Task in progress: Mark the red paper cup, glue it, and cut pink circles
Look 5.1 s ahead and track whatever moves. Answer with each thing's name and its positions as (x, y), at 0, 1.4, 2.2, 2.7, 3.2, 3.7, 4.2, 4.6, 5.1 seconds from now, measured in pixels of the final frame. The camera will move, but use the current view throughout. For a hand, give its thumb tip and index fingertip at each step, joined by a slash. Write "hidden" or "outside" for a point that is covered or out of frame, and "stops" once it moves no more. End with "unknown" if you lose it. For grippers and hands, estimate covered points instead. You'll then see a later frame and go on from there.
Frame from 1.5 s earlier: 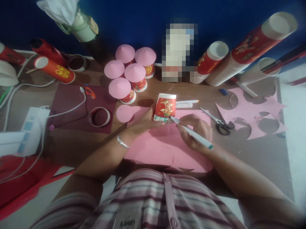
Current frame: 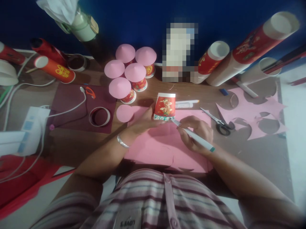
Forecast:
red paper cup with green-marked rim: (165, 107) (165, 107) (165, 107) (166, 107) (165, 107) (163, 105) (167, 106) (171, 105) (160, 100)
white marker with teal end: (194, 135) (192, 136) (193, 139) (191, 137) (196, 136) (191, 119) (191, 121) (184, 126) (189, 124)
left hand: (170, 122)/(169, 106) (170, 122)/(171, 105) (170, 122)/(169, 106) (169, 124)/(168, 107) (169, 122)/(168, 104) (164, 120)/(167, 100) (169, 123)/(167, 100) (170, 124)/(168, 101) (164, 114)/(161, 102)
right hand: (179, 129)/(179, 128) (179, 130)/(179, 130) (180, 132)/(180, 133) (178, 130)/(177, 131) (181, 129)/(180, 129) (176, 121)/(180, 116) (182, 120)/(179, 119) (180, 123)/(172, 124) (180, 122)/(176, 122)

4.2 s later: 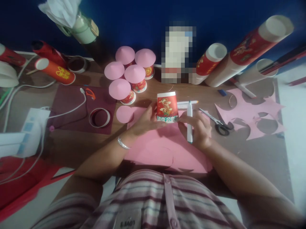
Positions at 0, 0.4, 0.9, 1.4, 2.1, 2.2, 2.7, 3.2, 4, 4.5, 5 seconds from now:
red paper cup with green-marked rim: (167, 107) (170, 106) (160, 101) (157, 97) (156, 97) (157, 97) (158, 97) (158, 98) (156, 97) (159, 100) (158, 99)
white marker with teal end: (190, 122) (183, 126) (189, 125) (196, 116) (179, 83) (179, 82) (187, 90) (189, 101) (190, 102) (181, 116) (184, 116)
left hand: (168, 124)/(166, 101) (169, 124)/(167, 102) (163, 114)/(161, 102) (159, 110)/(159, 99) (157, 108)/(158, 97) (158, 109)/(158, 96) (159, 110)/(159, 96) (159, 111)/(158, 99) (150, 106)/(159, 98) (159, 113)/(160, 97) (156, 111)/(160, 97)
right hand: (181, 121)/(178, 119) (179, 123)/(171, 125) (179, 123)/(176, 123) (183, 115)/(182, 105) (181, 84)/(173, 79) (180, 83)/(173, 78) (182, 91)/(177, 82) (178, 103)/(178, 93) (176, 108)/(178, 94) (172, 115)/(167, 112) (172, 116)/(171, 110)

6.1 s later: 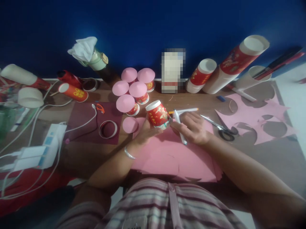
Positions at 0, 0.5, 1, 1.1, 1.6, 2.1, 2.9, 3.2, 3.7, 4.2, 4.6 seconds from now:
red paper cup with green-marked rim: (158, 115) (158, 114) (158, 115) (157, 115) (159, 119) (161, 119) (162, 121) (160, 119) (163, 120) stops
white marker with teal end: (180, 127) (178, 128) (179, 123) (179, 123) (188, 120) (191, 130) (189, 135) (192, 129) (183, 137) (180, 137) (180, 136)
left hand: (162, 129)/(163, 110) (157, 119)/(159, 106) (152, 116)/(156, 108) (152, 117)/(155, 109) (158, 121)/(160, 114) (160, 123)/(161, 109) (166, 127)/(164, 115) (161, 121)/(163, 112) (166, 126)/(164, 110) stops
right hand: (174, 124)/(171, 125) (171, 124)/(170, 125) (174, 121)/(171, 123) (173, 121)/(170, 122) (181, 119)/(175, 113) (177, 125)/(179, 123) (176, 129)/(176, 128) (177, 125)/(179, 123) (172, 131)/(171, 130) (169, 131)/(168, 131) (169, 130)/(167, 130)

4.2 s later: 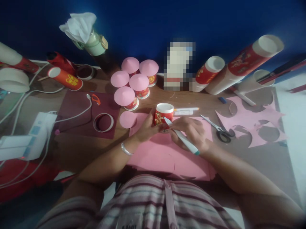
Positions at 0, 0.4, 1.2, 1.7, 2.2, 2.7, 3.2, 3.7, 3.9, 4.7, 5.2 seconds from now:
white marker with teal end: (182, 136) (181, 136) (187, 131) (189, 129) (189, 131) (189, 135) (180, 141) (178, 137) (178, 139) stops
left hand: (169, 124)/(166, 108) (168, 124)/(165, 108) (162, 120)/(165, 107) (159, 120)/(164, 112) (157, 119)/(163, 111) (157, 119)/(163, 106) (164, 122)/(164, 110) (168, 127)/(166, 105) (167, 125)/(166, 106) (163, 123)/(162, 111) (163, 122)/(162, 112)
right hand: (170, 129)/(169, 129) (170, 128)/(169, 128) (175, 123)/(176, 122) (175, 122)/(175, 121) (176, 124)/(177, 124) (176, 127)/(177, 128) (171, 132)/(169, 133) (170, 131)/(167, 129) stops

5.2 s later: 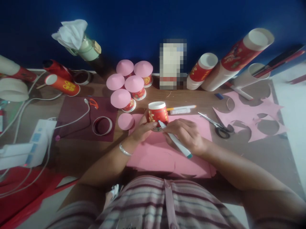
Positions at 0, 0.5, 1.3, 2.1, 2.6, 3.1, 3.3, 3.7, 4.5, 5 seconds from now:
white marker with teal end: (175, 139) (178, 137) (182, 132) (176, 141) (175, 139) (175, 140) (175, 139) (180, 140) (176, 141) (172, 141)
left hand: (159, 122)/(158, 112) (157, 121)/(158, 106) (155, 120)/(157, 105) (161, 123)/(158, 107) (164, 124)/(160, 106) (162, 123)/(159, 108) (161, 123)/(158, 107) (160, 122)/(157, 108) (165, 126)/(158, 110) (168, 131)/(160, 110)
right hand: (166, 132)/(162, 130) (169, 130)/(166, 129) (169, 125)/(171, 126) (167, 132)/(164, 134) (167, 131)/(162, 132) (167, 132)/(162, 132) (167, 131)/(162, 132) (170, 131)/(168, 133) (167, 135)/(165, 134) (164, 134)/(160, 132)

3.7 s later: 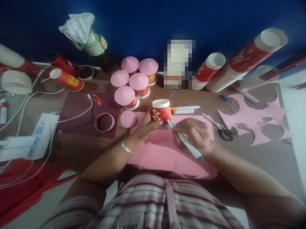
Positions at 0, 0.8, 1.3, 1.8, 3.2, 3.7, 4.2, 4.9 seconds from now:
white marker with teal end: (185, 140) (180, 141) (176, 140) (178, 136) (186, 133) (185, 134) (184, 133) (182, 137)
left hand: (163, 121)/(161, 107) (168, 125)/(162, 109) (171, 130)/(163, 108) (171, 126)/(163, 105) (163, 120)/(162, 109) (163, 121)/(162, 105) (164, 122)/(163, 112) (165, 123)/(162, 111)
right hand: (174, 130)/(172, 132) (170, 134)/(169, 133) (168, 133)/(165, 130) (169, 130)/(167, 129) (177, 125)/(176, 126) (175, 126)/(174, 128) (175, 125)/(174, 127) (174, 129)/(172, 131)

